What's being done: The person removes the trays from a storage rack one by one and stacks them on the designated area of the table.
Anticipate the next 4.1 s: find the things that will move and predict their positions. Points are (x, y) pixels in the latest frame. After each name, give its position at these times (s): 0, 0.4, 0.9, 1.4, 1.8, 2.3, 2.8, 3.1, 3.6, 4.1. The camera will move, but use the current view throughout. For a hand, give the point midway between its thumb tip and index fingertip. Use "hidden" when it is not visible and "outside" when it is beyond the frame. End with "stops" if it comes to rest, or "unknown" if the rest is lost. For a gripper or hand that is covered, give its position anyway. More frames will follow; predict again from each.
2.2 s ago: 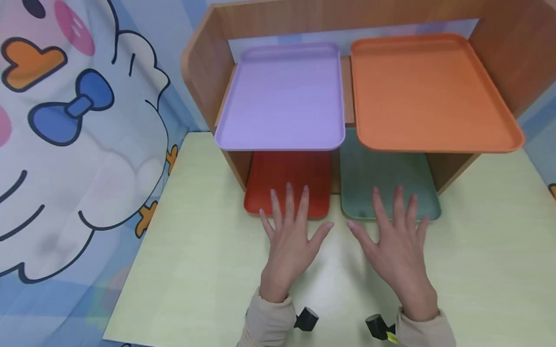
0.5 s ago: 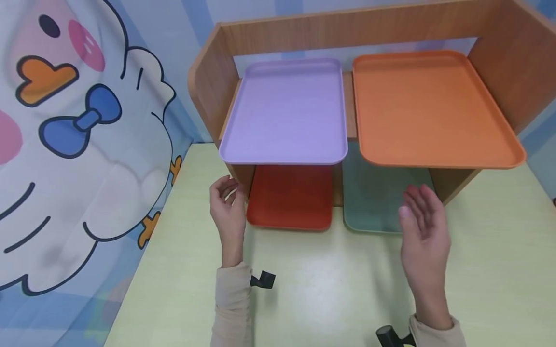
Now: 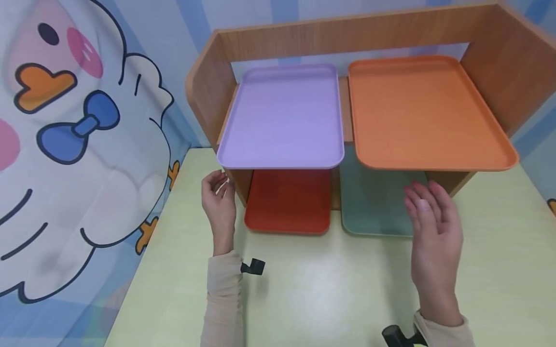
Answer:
orange tray: (420, 111) (420, 111) (420, 111) (420, 111) (422, 113) (422, 114) (423, 117) (424, 120) (427, 125) (429, 129)
right hand: (413, 190) (423, 181) (434, 169) (435, 162) (435, 159) (434, 163) (438, 165) (440, 169) (445, 177) (451, 185)

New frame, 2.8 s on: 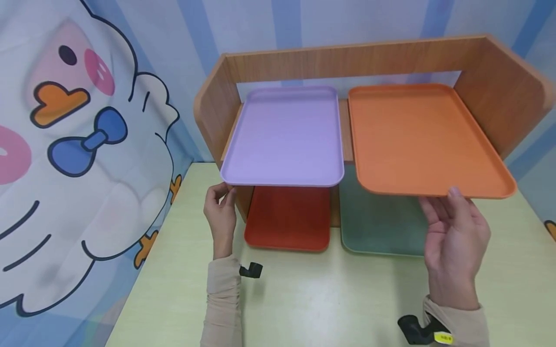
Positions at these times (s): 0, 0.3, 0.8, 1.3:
orange tray: (419, 138) (420, 141) (422, 145) (424, 149)
right hand: (434, 184) (436, 188) (441, 195) (447, 203)

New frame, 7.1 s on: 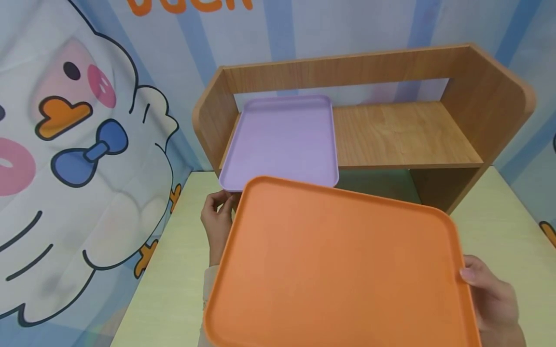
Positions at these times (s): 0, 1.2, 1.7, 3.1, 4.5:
orange tray: hidden (344, 283) (348, 287) (351, 301) (340, 311)

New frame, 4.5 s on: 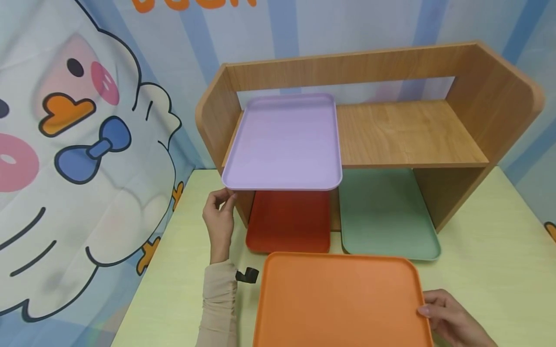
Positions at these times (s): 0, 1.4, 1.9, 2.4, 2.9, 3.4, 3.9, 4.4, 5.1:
orange tray: (342, 310) hidden (334, 312) (334, 312) (334, 313) (333, 312) (332, 312) (331, 311) (330, 307)

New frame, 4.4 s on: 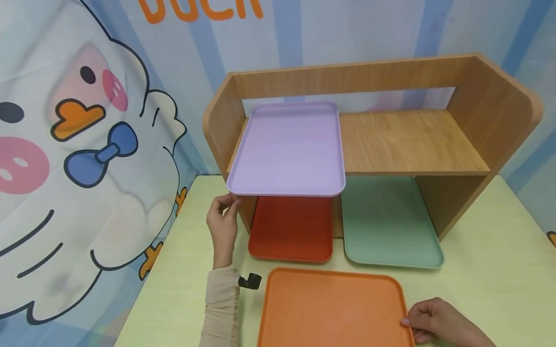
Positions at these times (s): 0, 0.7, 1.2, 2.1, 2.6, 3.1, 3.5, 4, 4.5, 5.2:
right hand: (397, 314) (396, 314) (397, 287) (376, 230) (361, 211) (348, 202) (337, 201) (325, 199) (310, 199) (303, 190)

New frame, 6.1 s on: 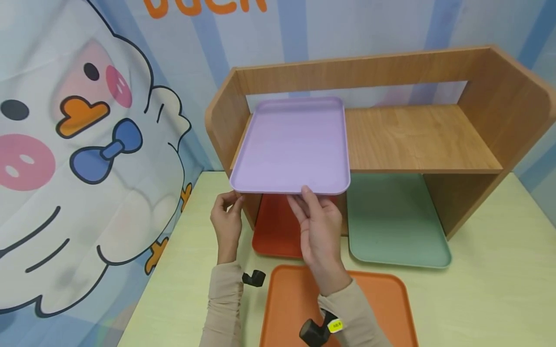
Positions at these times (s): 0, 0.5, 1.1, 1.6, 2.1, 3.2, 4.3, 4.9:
purple tray: (294, 144) (294, 145) (298, 151) (304, 156) (311, 160) (319, 180) (327, 205) (321, 228)
right hand: (300, 184) (300, 186) (313, 192) (324, 200) (335, 206) (358, 230) (389, 254) (390, 260)

